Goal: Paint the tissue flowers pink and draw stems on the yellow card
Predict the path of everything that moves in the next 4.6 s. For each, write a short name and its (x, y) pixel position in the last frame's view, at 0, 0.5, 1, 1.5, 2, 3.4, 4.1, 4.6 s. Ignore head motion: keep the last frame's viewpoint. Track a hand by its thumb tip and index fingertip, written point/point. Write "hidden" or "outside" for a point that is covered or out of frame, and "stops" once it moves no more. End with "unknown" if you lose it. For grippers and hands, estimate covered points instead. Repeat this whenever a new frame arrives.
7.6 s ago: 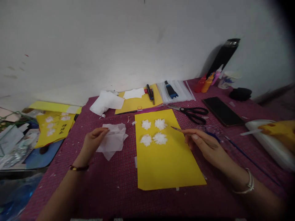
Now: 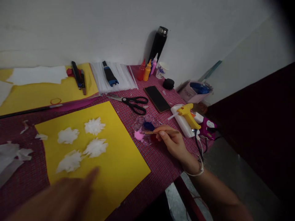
thin wooden paintbrush: (160, 133) (164, 135) (159, 136) (168, 133) (78, 146) (85, 144) (164, 129) (161, 131)
right hand: (160, 132)/(154, 134) (162, 134)/(155, 137) (159, 135)/(154, 139) (165, 130)/(160, 132) (83, 152)/(71, 150) (84, 144)/(69, 145) (171, 122)/(166, 126) (162, 129)/(158, 129)

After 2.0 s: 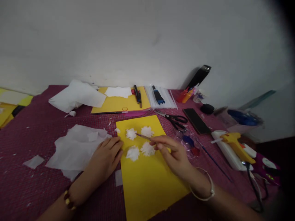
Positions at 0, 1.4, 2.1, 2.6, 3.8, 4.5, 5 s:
thin wooden paintbrush: (154, 141) (149, 142) (213, 148) (208, 149) (148, 130) (154, 130) (212, 155)
right hand: (157, 146)/(150, 142) (146, 142)/(139, 139) (222, 143)/(215, 147) (211, 147)/(205, 148) (149, 133)/(144, 132) (158, 131)/(153, 130) (212, 155)/(205, 153)

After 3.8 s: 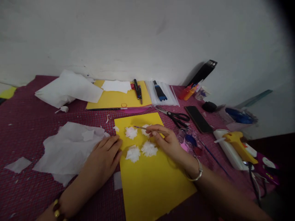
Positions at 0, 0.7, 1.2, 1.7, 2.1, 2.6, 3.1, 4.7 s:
thin wooden paintbrush: (151, 130) (158, 129) (219, 157) (214, 157) (179, 141) (153, 135) (152, 137) (213, 151)
right hand: (152, 133)/(146, 131) (162, 131)/(156, 130) (219, 157)/(211, 154) (214, 158)/(207, 154) (181, 143)/(174, 141) (153, 137)/(148, 136) (151, 140)/(145, 138) (215, 151)/(211, 150)

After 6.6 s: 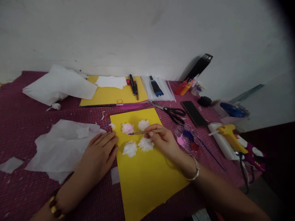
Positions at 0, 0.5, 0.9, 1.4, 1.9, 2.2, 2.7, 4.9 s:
thin wooden paintbrush: (147, 132) (147, 129) (145, 131) (208, 136) (204, 143) (206, 135) (157, 126) (205, 141)
right hand: (148, 131)/(145, 132) (149, 130)/(146, 132) (146, 132)/(143, 131) (211, 134)/(206, 134) (205, 143)/(199, 141) (206, 134)/(203, 133) (159, 126)/(155, 126) (209, 140)/(203, 141)

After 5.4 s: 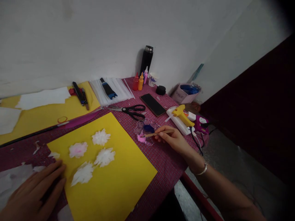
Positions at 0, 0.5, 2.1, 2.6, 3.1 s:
thin wooden paintbrush: (158, 133) (158, 134) (127, 129) (164, 137) (168, 136)
right hand: (159, 132)/(156, 133) (158, 132)/(157, 134) (128, 132)/(125, 131) (164, 137)/(161, 135) (168, 138)/(164, 136)

